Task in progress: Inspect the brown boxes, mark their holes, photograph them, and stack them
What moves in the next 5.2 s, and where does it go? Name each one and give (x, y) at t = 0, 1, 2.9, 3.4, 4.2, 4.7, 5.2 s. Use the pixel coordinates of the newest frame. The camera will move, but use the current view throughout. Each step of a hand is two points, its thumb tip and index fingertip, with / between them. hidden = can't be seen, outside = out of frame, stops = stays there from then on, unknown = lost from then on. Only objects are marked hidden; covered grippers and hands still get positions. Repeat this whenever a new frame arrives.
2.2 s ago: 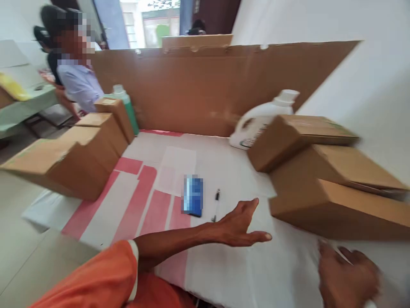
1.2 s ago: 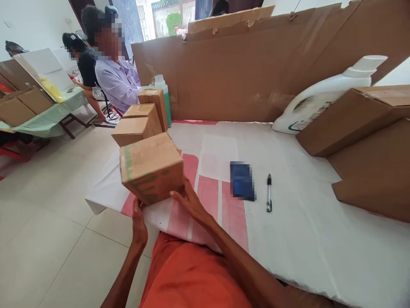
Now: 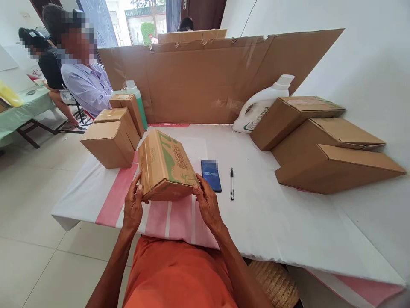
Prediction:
green-printed coconut carton: (167, 165) (166, 170) (178, 247) (196, 242) (194, 239) (177, 243) (169, 243)
black and clear pen: (232, 184) (232, 184) (232, 184) (232, 184) (290, 173) (193, 188) (205, 188)
left hand: (141, 184)/(140, 174) (134, 190)/(140, 189) unknown
right hand: (195, 183)/(193, 174) (194, 183)/(190, 170) (155, 181)/(167, 183) (214, 181)/(208, 176) (252, 173)/(246, 177) (208, 201)/(192, 201) (212, 198)/(210, 194)

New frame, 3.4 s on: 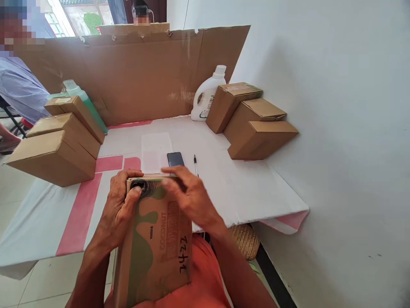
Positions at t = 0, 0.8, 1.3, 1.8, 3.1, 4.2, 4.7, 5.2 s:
green-printed coconut carton: (156, 240) (153, 238) (137, 248) (125, 253) (134, 244) (136, 238) stops
black and clear pen: (196, 164) (223, 152) (136, 190) (136, 191) (146, 208) (189, 167) stops
smartphone with blue screen: (176, 163) (176, 163) (176, 163) (176, 163) (176, 163) (176, 163) (176, 163) (180, 178)
left hand: (137, 184)/(140, 178) (144, 201)/(143, 175) (125, 203)/(127, 184) (103, 213)/(124, 185) (127, 212)/(121, 183) (116, 205)/(114, 182) stops
right hand: (166, 175)/(164, 171) (194, 159)/(193, 164) (154, 198)/(143, 202) (151, 196)/(152, 192) (137, 201)/(129, 200) (185, 168)/(191, 170) (173, 176)/(182, 169) (176, 184)/(180, 181)

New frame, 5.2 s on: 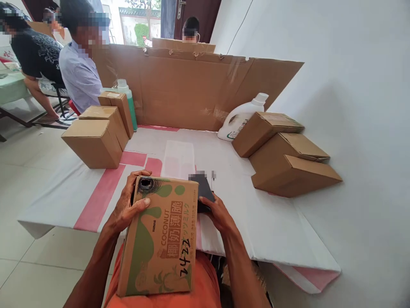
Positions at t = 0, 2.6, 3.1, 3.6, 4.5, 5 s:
green-printed coconut carton: (160, 236) hidden (171, 245) (158, 172) (350, 204) (311, 197)
smartphone with blue screen: (202, 190) (195, 179) stops
right hand: (197, 194)/(199, 193) (191, 206)/(189, 193) (218, 230)/(186, 196) (162, 196)/(174, 173) (329, 226)/(325, 224) (245, 204)/(249, 200)

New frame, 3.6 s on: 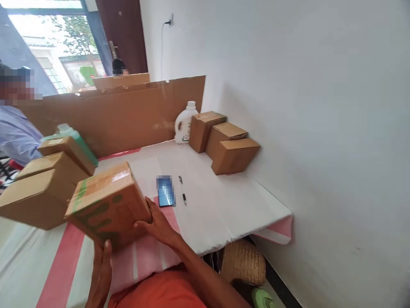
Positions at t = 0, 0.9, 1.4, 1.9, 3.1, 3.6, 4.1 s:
green-printed coconut carton: (108, 205) (264, 166) (228, 174) stops
plain brown box with corner hole: (35, 200) (35, 200) (35, 200) (47, 200) (106, 210) (111, 203) (108, 216)
left hand: (110, 238)/(99, 223) (257, 201)/(231, 180) (133, 194)/(112, 184) (3, 218)/(42, 200) (77, 236)/(110, 225) (89, 233)/(105, 225) (75, 230)/(87, 212)
right hand: (132, 225)/(141, 196) (267, 187)/(267, 186) (206, 198)/(210, 192) (72, 215)/(84, 195) (136, 221)/(135, 204) (138, 212)/(135, 203) (141, 213)/(146, 194)

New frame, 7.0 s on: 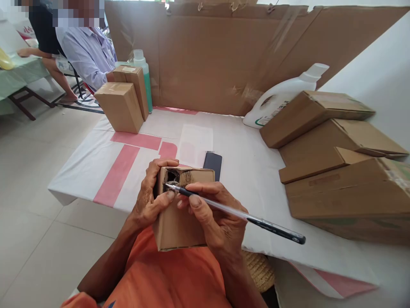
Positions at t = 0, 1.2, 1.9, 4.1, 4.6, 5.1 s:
plain brown box with corner hole: (184, 210) (191, 215) (196, 221) (175, 216) (168, 197) (173, 175)
black and clear pen: (234, 212) (304, 139) (228, 170) hidden hidden (248, 179)
smartphone with blue screen: (213, 166) (213, 166) (213, 166) (225, 192) (216, 164) (216, 164)
left hand: (176, 191)/(175, 166) (169, 193)/(169, 167) (169, 192)/(169, 168) (155, 194)/(159, 169) (145, 180)/(148, 160) (148, 171)/(158, 169)
right hand: (190, 195)/(187, 189) (250, 141)/(246, 152) (224, 166)/(228, 166) (261, 192)/(201, 197) (221, 161)/(221, 174) (172, 208)/(176, 187)

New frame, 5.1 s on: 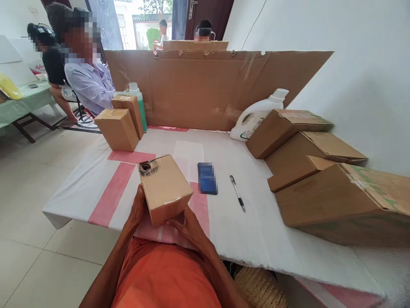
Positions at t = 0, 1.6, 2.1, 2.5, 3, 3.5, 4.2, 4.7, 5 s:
plain brown box with corner hole: (165, 189) (363, 269) (405, 270) (341, 251) stops
small taped brown box: (117, 129) (117, 129) (117, 129) (117, 129) (117, 129) (132, 138) (166, 169) (175, 184) (180, 181)
left hand: (143, 186)/(153, 184) (291, 265)/(286, 231) (333, 252)/(320, 235) (231, 201)/(225, 193) (97, 131)/(103, 132) (119, 160)/(129, 158) (149, 186)/(153, 190) (148, 194)/(143, 178) (161, 182)/(160, 165)

